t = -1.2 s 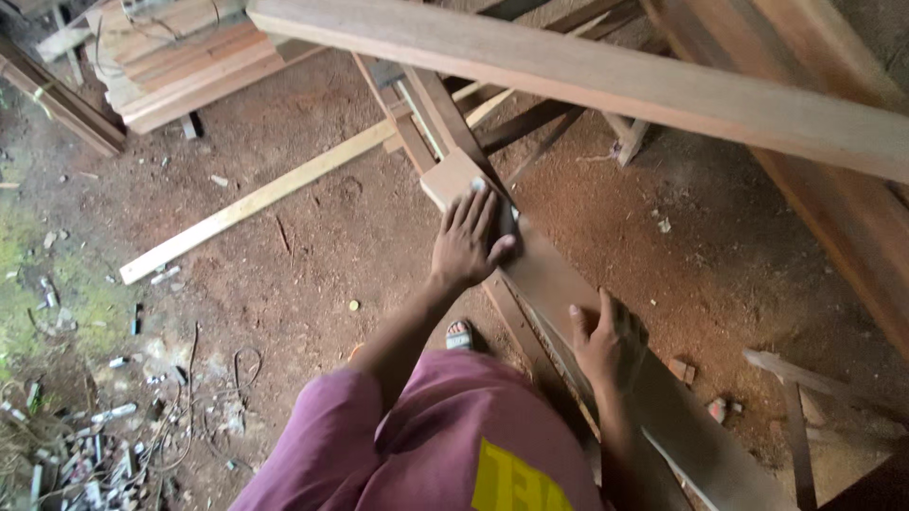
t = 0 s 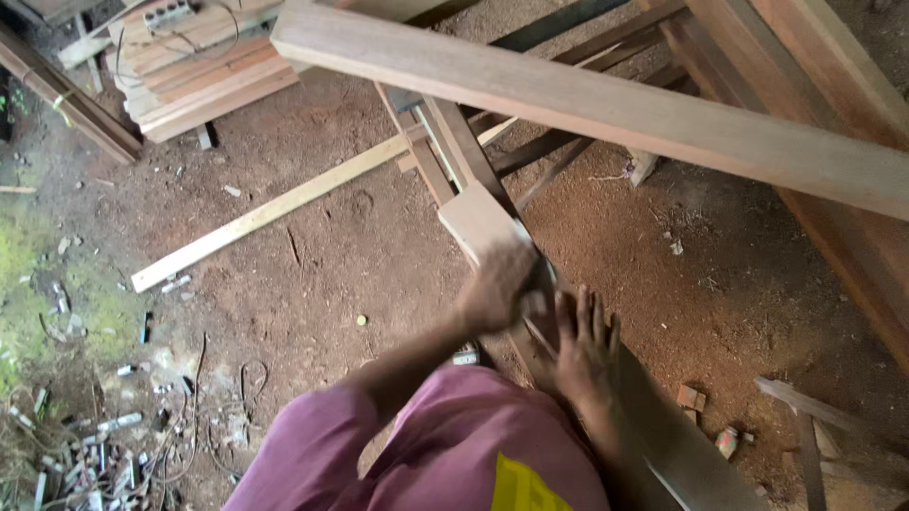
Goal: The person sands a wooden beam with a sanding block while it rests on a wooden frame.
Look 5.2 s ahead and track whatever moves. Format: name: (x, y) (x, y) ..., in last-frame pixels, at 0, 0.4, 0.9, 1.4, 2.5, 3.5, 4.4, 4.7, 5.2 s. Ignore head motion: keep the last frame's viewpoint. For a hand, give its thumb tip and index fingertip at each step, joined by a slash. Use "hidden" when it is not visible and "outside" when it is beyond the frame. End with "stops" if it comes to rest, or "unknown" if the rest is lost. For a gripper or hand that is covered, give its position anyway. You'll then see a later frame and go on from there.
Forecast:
long planed wooden beam: (639, 405) (626, 389) (620, 381) (621, 385) (632, 409) outside outside outside outside
sanding block: (525, 263) (539, 277) (496, 206) (506, 218) (529, 251) (715, 510) outside outside outside
left hand: (536, 292)/(522, 230) (531, 305)/(537, 247) (512, 248)/(513, 204) (514, 258)/(514, 216) (522, 270)/(556, 256) (510, 396)/(541, 344) outside outside outside
right hand: (537, 340)/(572, 290) (537, 333)/(583, 284) (542, 345)/(586, 288) (562, 335)/(600, 288) (578, 338)/(626, 302) (670, 472)/(729, 480) outside outside outside

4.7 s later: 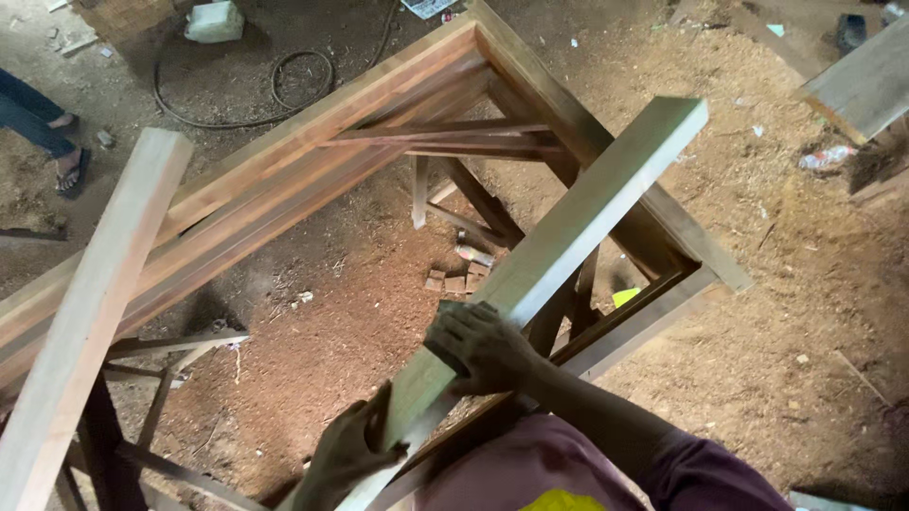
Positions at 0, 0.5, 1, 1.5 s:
long planed wooden beam: (483, 315) (467, 331) (471, 325) (487, 309)
sanding block: (446, 332) (422, 311) (510, 230) (561, 188)
left hand: (405, 453)/(389, 389) (412, 429)/(379, 392) (438, 407)/(396, 358) (445, 397)/(399, 355)
right hand: (442, 397)/(431, 334) (407, 366)/(425, 324) (495, 264)/(494, 245) (556, 201)/(556, 190)

